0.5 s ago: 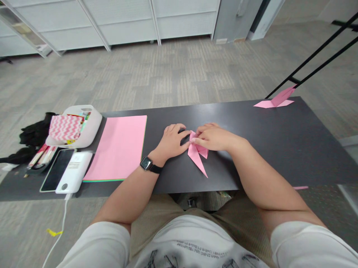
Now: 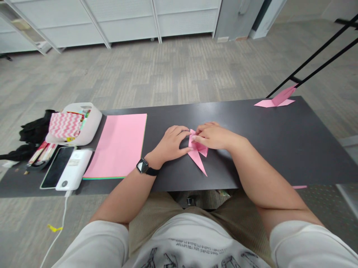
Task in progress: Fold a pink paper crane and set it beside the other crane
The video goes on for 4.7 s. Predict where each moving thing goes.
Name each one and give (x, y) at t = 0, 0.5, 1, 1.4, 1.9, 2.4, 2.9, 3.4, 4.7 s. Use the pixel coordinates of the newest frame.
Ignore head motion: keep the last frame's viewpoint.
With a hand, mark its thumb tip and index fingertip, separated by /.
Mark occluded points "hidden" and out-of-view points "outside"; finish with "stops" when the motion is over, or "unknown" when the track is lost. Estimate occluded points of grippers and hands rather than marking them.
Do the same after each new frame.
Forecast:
partly folded pink paper crane: (197, 150) (197, 150) (196, 150) (196, 151) (195, 150) (198, 141) stops
left hand: (192, 149)/(193, 136) (194, 157)/(194, 140) (196, 156)/(196, 135) (198, 165)/(195, 134) (198, 163)/(195, 135) (193, 154)/(200, 149) (189, 157)/(199, 156) (196, 170)/(204, 163) (198, 175)/(208, 166)
right hand: (193, 137)/(196, 142) (193, 138)/(196, 142) (194, 144)/(198, 148) (194, 147)/(194, 146) (194, 146)/(195, 148) (197, 127)/(197, 138) (196, 128)/(197, 138) (196, 128)/(197, 140) (194, 131)/(196, 137)

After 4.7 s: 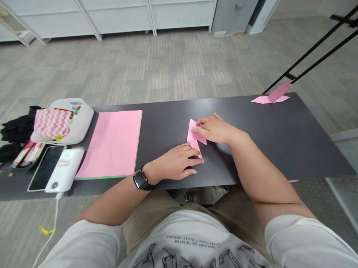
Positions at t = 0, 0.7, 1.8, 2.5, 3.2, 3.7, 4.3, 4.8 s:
left hand: (196, 172)/(206, 163) (196, 174)/(205, 165) (190, 147)/(191, 135) (185, 138)/(186, 133) (185, 138)/(186, 133) (185, 138)/(186, 129) (185, 138)/(190, 132) (185, 138)/(190, 131)
right hand: (192, 128)/(194, 134) (192, 128)/(195, 136) (197, 126)/(194, 133) (198, 132)/(197, 127) (196, 140)/(196, 136) (193, 140)/(195, 138) (201, 146)/(197, 138) (202, 146)/(200, 138)

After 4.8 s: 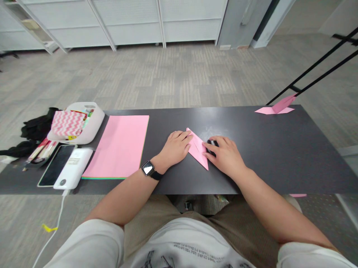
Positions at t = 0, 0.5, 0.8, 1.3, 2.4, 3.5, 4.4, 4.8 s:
left hand: (189, 145)/(194, 137) (189, 145)/(194, 138) (189, 146)/(196, 140) (189, 147)/(197, 141) (198, 165)/(197, 142) (203, 174)/(202, 150) (196, 162)/(202, 150) (197, 163)/(202, 151)
right hand: (205, 153)/(203, 145) (202, 160)/(198, 152) (204, 144)/(199, 139) (198, 141)/(194, 135) (199, 141)/(193, 135) (199, 141)/(193, 135) (202, 155)/(202, 147) (201, 159)/(201, 147)

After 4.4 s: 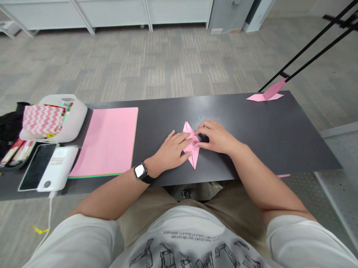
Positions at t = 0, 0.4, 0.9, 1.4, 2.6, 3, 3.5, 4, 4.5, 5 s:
left hand: (190, 153)/(195, 141) (191, 154)/(195, 141) (190, 153)/(194, 145) (192, 155)/(195, 144) (194, 158)/(196, 139) (195, 158)/(196, 139) (194, 158)/(196, 139) (194, 158)/(196, 139) (195, 157)/(195, 135) (189, 138)/(192, 125)
right hand: (196, 145)/(195, 137) (195, 150)/(194, 137) (201, 152)/(200, 153) (203, 161)/(195, 159) (193, 130)/(188, 129) (193, 130)/(187, 128) (192, 125)/(187, 119) (195, 126)/(187, 122) (199, 140)/(194, 136) (197, 143)/(194, 137)

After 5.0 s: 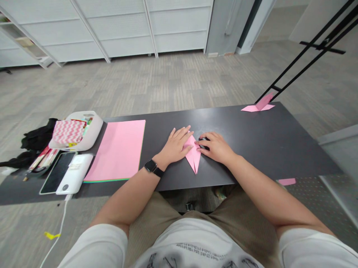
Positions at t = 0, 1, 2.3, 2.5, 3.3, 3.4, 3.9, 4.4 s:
partly folded pink paper crane: (192, 152) (185, 143) (189, 132) (189, 135) (187, 139) (187, 139) (187, 141) (187, 146)
left hand: (190, 145)/(192, 134) (183, 141)/(183, 140) (183, 140)/(181, 140) (182, 138)/(179, 137) (181, 135)/(178, 140) (181, 135)/(178, 140) (182, 137)/(179, 140) (183, 139)/(182, 136)
right hand: (198, 150)/(195, 145) (197, 140)/(193, 142) (195, 135)/(195, 136) (194, 134)/(196, 136) (193, 136)/(194, 133) (193, 135)/(194, 133) (189, 137)/(191, 134) (193, 138)/(191, 129)

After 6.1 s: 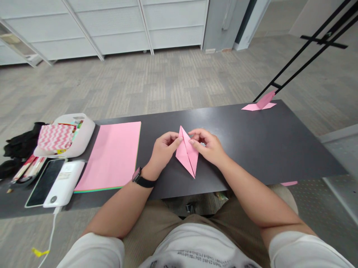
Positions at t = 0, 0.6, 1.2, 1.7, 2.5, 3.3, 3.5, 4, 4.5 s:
left hand: (182, 139)/(181, 140) (178, 138)/(179, 138) (180, 140)/(182, 139) (180, 140)/(183, 140) (179, 140)/(183, 140) (183, 148)/(183, 141) (183, 146)/(184, 141) (180, 146)/(184, 141) (176, 148)/(175, 140)
right hand: (190, 141)/(188, 136) (189, 142)/(189, 143) (187, 142)/(190, 144) (188, 145)/(191, 146) (188, 147)/(192, 146) (190, 146)/(192, 146) (190, 143)/(187, 141) (188, 149)/(185, 148) (191, 145)/(187, 141)

